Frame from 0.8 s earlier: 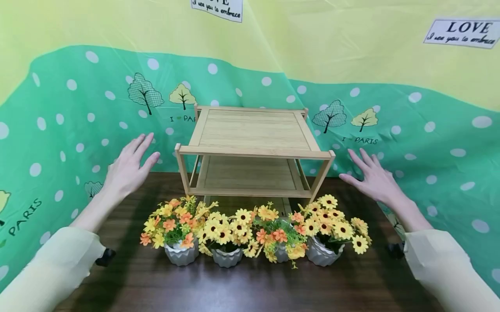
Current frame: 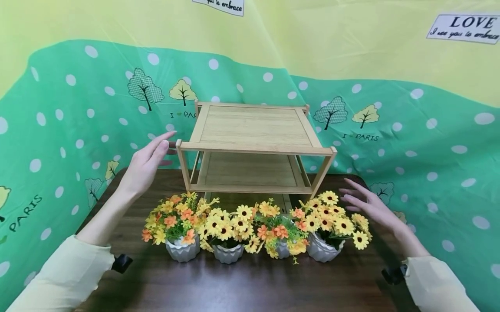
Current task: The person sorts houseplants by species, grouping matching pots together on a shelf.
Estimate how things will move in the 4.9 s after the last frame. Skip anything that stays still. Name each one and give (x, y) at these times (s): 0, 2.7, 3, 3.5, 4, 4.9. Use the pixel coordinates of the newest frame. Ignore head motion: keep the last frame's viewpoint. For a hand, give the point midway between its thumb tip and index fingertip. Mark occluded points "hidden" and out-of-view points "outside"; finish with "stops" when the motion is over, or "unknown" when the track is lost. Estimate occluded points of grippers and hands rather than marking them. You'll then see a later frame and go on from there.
yellow daisies in white pot: (330, 229) (330, 229) (330, 229) (330, 228) (335, 229) (370, 192)
left hand: (177, 135) (191, 140) stops
right hand: (355, 188) (343, 241) (341, 240) (342, 238) (349, 244) (381, 215)

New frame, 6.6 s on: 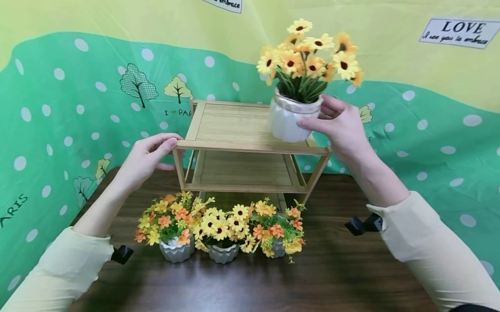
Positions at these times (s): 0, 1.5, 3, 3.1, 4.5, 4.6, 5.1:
yellow daisies in white pot: (302, 86) (223, 93) (217, 93) stops
right hand: (310, 107) (235, 106) (246, 116) (255, 120) (247, 258) (245, 266) (250, 266)

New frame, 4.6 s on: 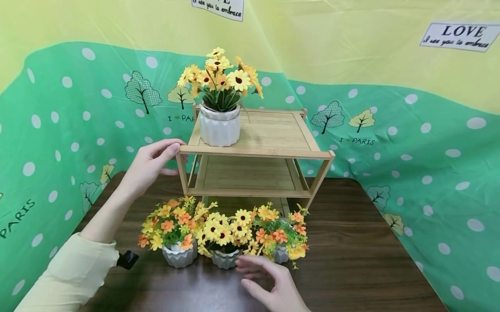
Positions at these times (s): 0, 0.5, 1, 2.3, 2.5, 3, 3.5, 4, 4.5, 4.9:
yellow daisies in white pot: (225, 238) (225, 238) (225, 238) (226, 237) (227, 237) (226, 237) (226, 247) (227, 253) (236, 236) (263, 189)
right hand: (249, 271) (254, 270) (246, 268) (234, 251) (234, 251) (234, 253) (235, 259) (235, 262) (245, 249) (269, 216)

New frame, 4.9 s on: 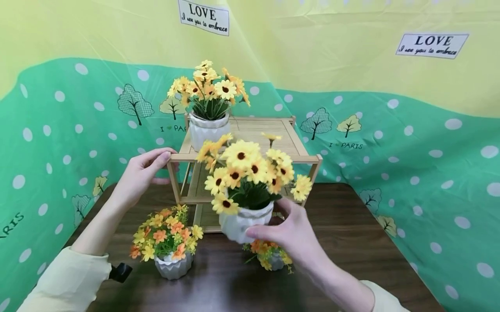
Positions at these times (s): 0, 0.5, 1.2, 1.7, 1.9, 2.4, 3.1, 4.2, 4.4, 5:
yellow daisies in white pot: (250, 190) (280, 148) (288, 109) (286, 111) (285, 110) stops
right hand: (259, 218) (285, 176) (297, 134) (297, 136) (295, 135) (293, 135) (299, 132) (331, 200) (322, 212) (301, 245)

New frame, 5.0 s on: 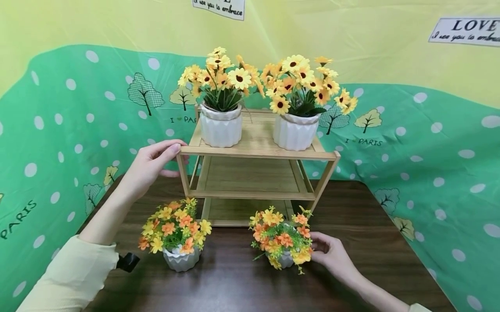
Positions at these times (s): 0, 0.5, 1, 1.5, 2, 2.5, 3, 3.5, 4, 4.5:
orange and yellow flowers in white pot: (282, 238) (282, 238) (282, 238) (281, 239) (277, 241) (275, 226) (268, 193) (246, 172) (232, 172) (222, 172)
right hand: (313, 246) (306, 247) (298, 246) (298, 248) (297, 249) (293, 233) (284, 205) (260, 187) (243, 185) (235, 177)

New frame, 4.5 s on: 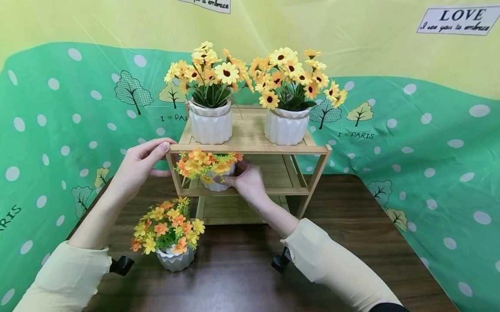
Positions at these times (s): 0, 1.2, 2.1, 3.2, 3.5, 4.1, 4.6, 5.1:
right hand: (227, 175) (226, 168) (248, 213) (210, 244) (200, 249) (193, 248) (187, 250) (186, 253)

